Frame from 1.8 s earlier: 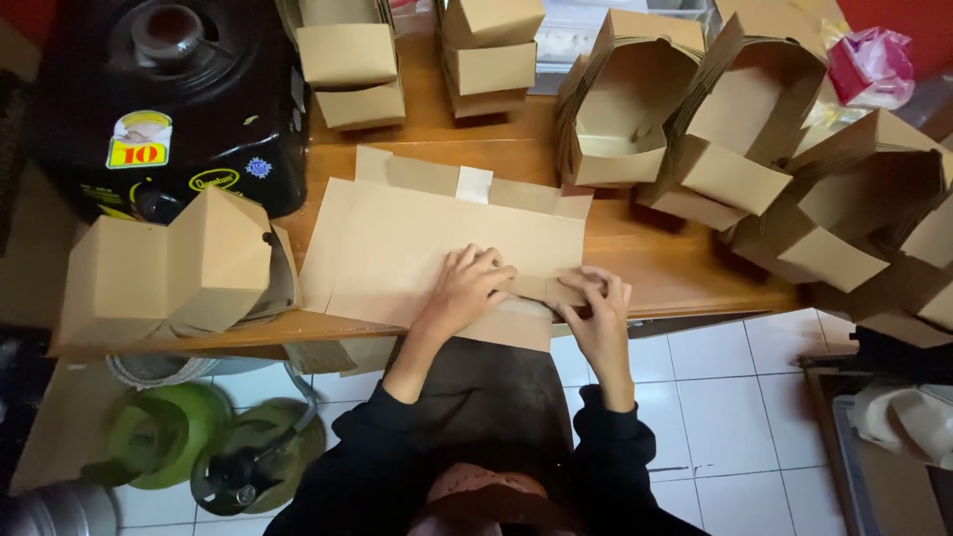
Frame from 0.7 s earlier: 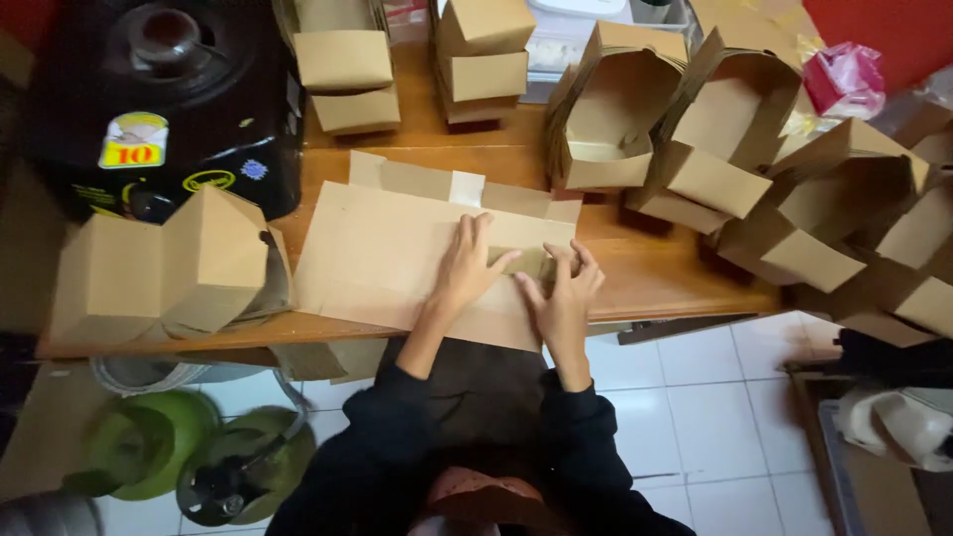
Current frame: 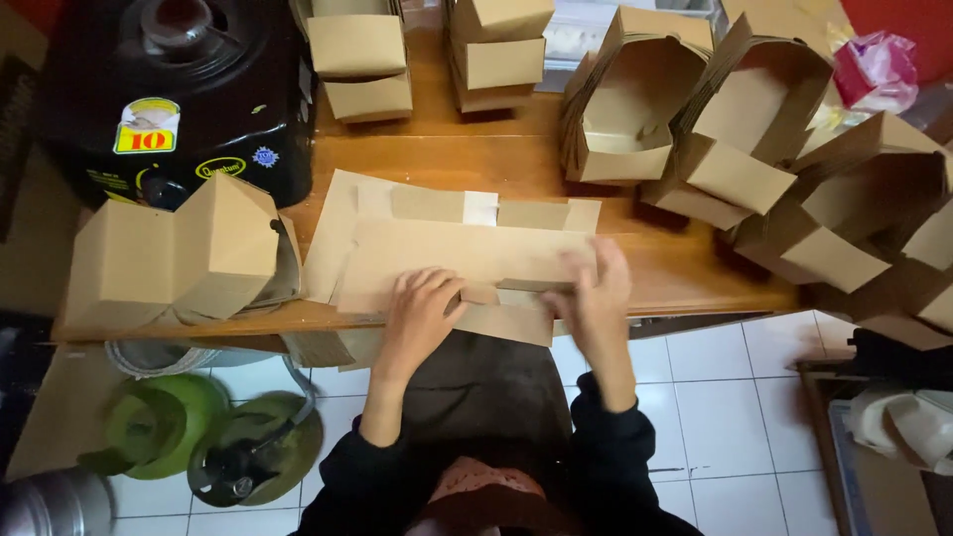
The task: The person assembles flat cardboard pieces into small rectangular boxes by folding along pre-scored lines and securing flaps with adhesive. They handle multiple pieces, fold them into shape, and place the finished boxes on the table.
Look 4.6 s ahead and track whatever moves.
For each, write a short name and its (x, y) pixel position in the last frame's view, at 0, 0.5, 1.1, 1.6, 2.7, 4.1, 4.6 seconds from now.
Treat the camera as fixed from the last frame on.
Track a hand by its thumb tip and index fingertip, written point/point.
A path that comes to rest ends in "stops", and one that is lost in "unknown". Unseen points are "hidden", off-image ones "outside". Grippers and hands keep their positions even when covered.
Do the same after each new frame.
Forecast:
brown cardboard box blank: (474, 258) (476, 248) (477, 240) (478, 240) (474, 252) (468, 227) (466, 225)
left hand: (464, 304)/(465, 288) (468, 288)/(457, 250) (434, 307)/(431, 287) (432, 247)/(409, 245) (390, 288)/(366, 272) (480, 293)/(465, 303) (469, 295)/(456, 305)
right hand: (539, 293)/(556, 261) (487, 282)/(492, 253) (490, 276)/(492, 253) (488, 274)/(491, 248) (449, 301)/(445, 300) (488, 310)/(502, 320) (476, 309)/(484, 325)

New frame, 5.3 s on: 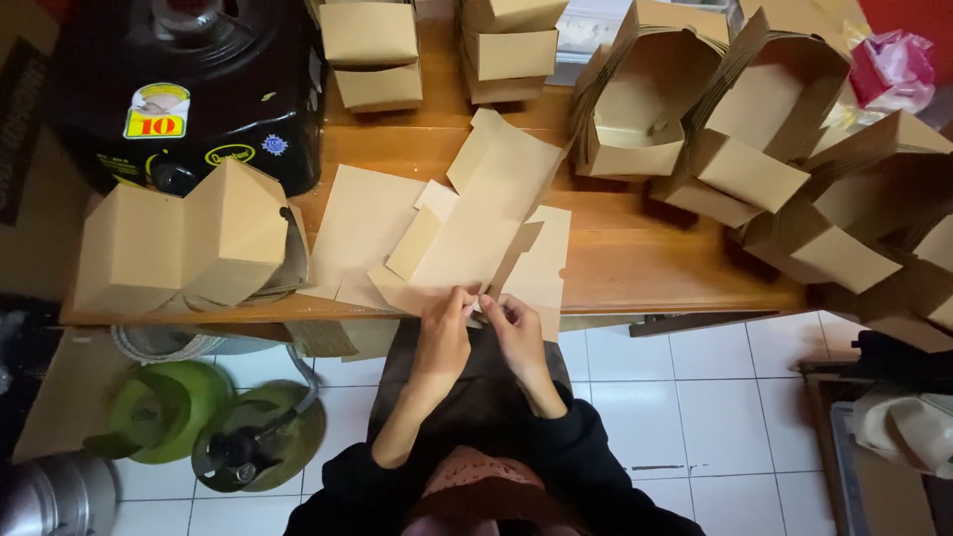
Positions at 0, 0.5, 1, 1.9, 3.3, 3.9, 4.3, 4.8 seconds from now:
left hand: (475, 307)/(474, 308) (467, 306)/(470, 306) (465, 307)/(466, 304) (470, 302)/(462, 290) (461, 308)/(473, 282) (478, 320)/(480, 285) (474, 308)/(464, 300) (479, 303)/(464, 310)
right hand: (480, 295)/(483, 317) (477, 292)/(477, 308) (482, 302)/(487, 311) (475, 306)/(475, 301) (468, 299)/(470, 298) (475, 299)/(475, 297) (486, 309)/(481, 308) (479, 313)/(473, 312)

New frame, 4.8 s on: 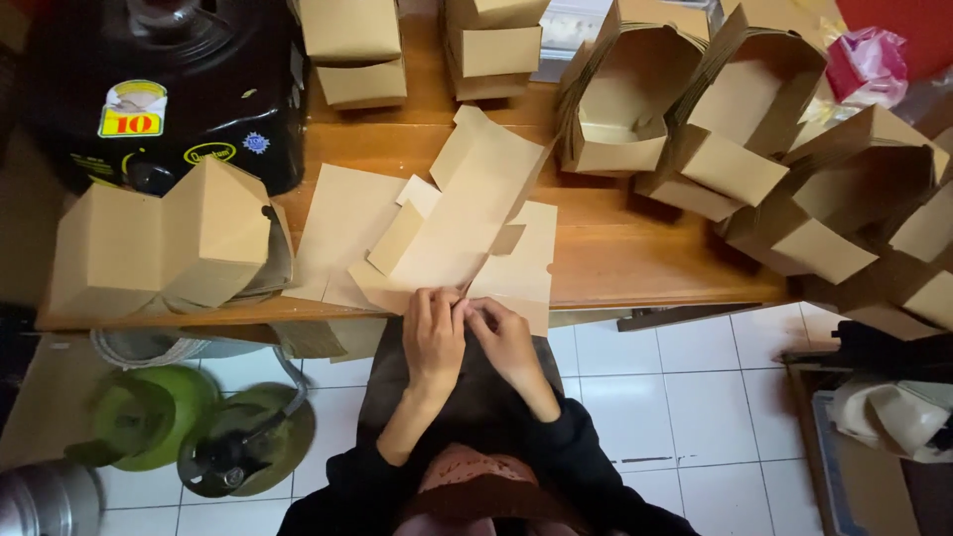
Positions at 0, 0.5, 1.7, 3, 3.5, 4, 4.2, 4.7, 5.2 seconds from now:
brown cardboard box blank: (454, 217) (451, 221) (449, 217) (480, 260) (451, 249) (447, 239) (449, 236) (442, 227) (430, 267)
left hand: (467, 300)/(453, 307) (454, 303)/(452, 290) (462, 310)/(451, 310) (477, 392)/(468, 369) (484, 349)/(485, 352) (534, 325)/(541, 315) (537, 298)/(545, 288) (551, 264)/(555, 260) (529, 244)/(532, 234)
right hand: (468, 310)/(461, 310) (463, 301)/(457, 305) (464, 302)/(459, 299) (543, 292)/(533, 250) (556, 285)/(556, 274) (563, 291)/(536, 297) (577, 276)/(542, 278) (507, 291)/(542, 265) (526, 283)/(536, 282)

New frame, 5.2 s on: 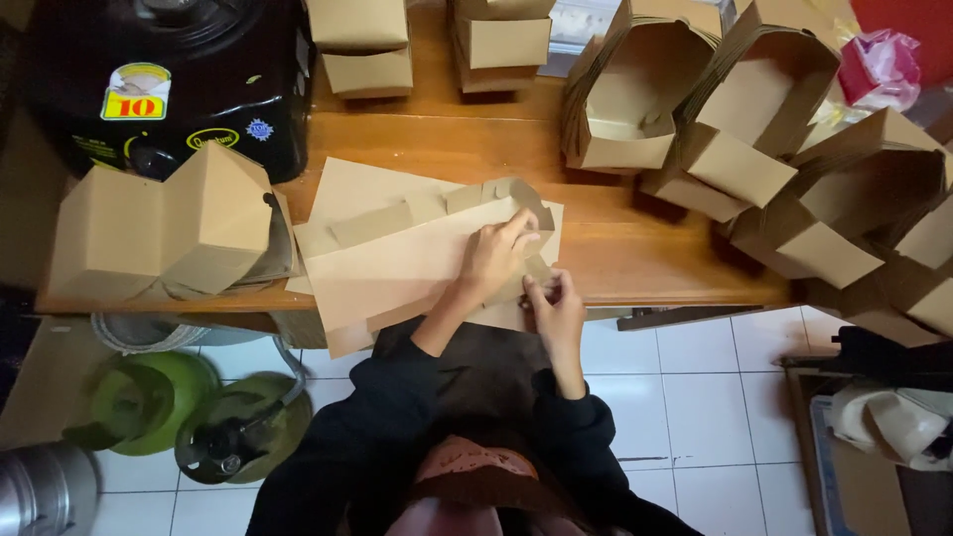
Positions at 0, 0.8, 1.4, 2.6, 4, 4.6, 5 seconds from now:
left hand: (532, 237)/(535, 228) (532, 246)/(535, 246) (526, 248)/(528, 250) (527, 248)/(537, 237) (529, 266)/(548, 249) (544, 244)/(537, 245) (537, 255)/(541, 243)
right hand: (527, 276)/(538, 277) (536, 247)/(537, 270) (535, 248)/(530, 258) (537, 250)/(534, 252) (541, 251)/(563, 243) (540, 278)/(546, 254) (537, 280)/(538, 261)

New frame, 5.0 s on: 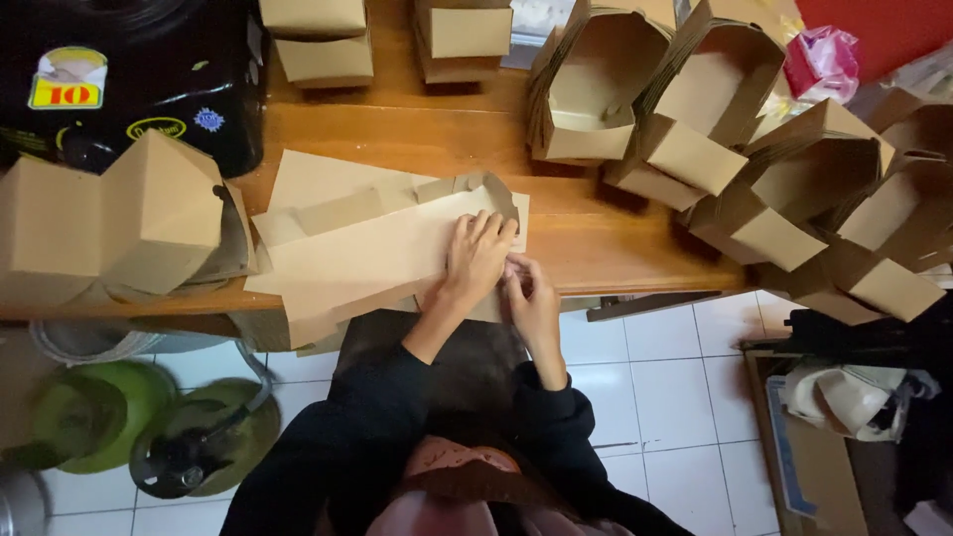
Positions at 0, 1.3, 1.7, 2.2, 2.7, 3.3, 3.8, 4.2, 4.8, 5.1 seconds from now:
brown cardboard box blank: (390, 256) (415, 219) (413, 217) (408, 208) (392, 201) (391, 192) (401, 198) stops
left hand: (506, 245)/(509, 233) (383, 269)/(396, 261) (377, 274)/(391, 263) (396, 270)/(387, 253) (404, 243)/(397, 241) (409, 226)/(401, 207) (433, 236)/(429, 225) (432, 233)/(426, 237) (434, 234)/(427, 241) (433, 238)/(426, 248)
right hand: (506, 269)/(507, 251) (446, 266)/(454, 270) (438, 261)/(457, 252) (423, 250)/(462, 245) (409, 280)/(440, 262) (434, 252)/(443, 249) (441, 241)/(442, 246) (444, 239)/(445, 249) (446, 238)/(452, 255) (446, 238)/(458, 256)

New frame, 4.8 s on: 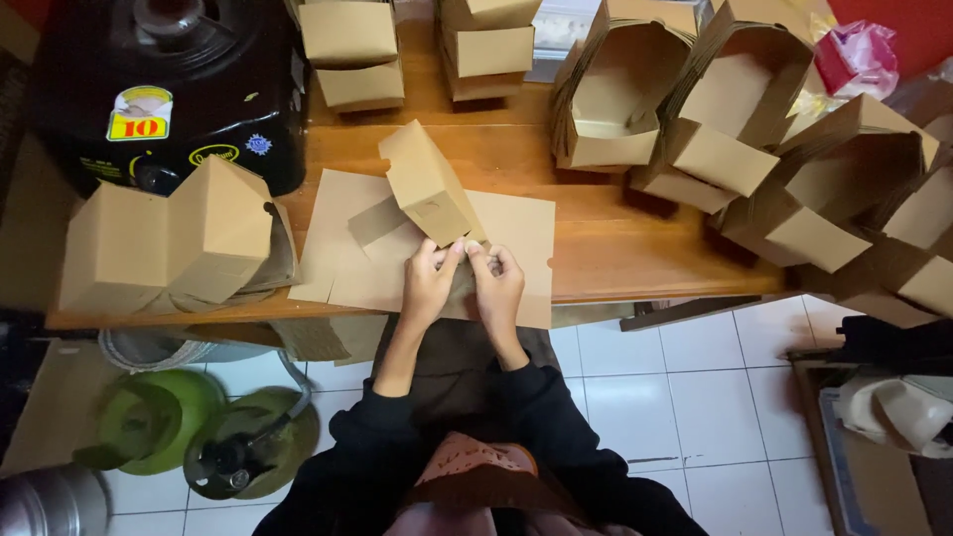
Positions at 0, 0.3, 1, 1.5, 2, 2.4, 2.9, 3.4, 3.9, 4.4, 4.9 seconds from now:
left hand: (460, 245)/(453, 252) (459, 249)/(453, 259) (460, 229)/(455, 223) (458, 234)/(451, 233) (463, 240)/(457, 233) (470, 247)/(463, 242) (465, 240)/(457, 229) (470, 245)/(467, 238) (467, 243)/(470, 243) (472, 238)/(478, 246) (478, 251)/(467, 247)
right hand: (472, 249)/(478, 265) (472, 249)/(483, 266) (470, 233)/(476, 246) (472, 235)/(478, 247) (476, 237)/(486, 254) (479, 238)/(484, 253) (480, 236)/(476, 243) (480, 245)/(480, 245) (481, 241)/(483, 239) (479, 244)/(484, 239) (492, 247)/(492, 236)

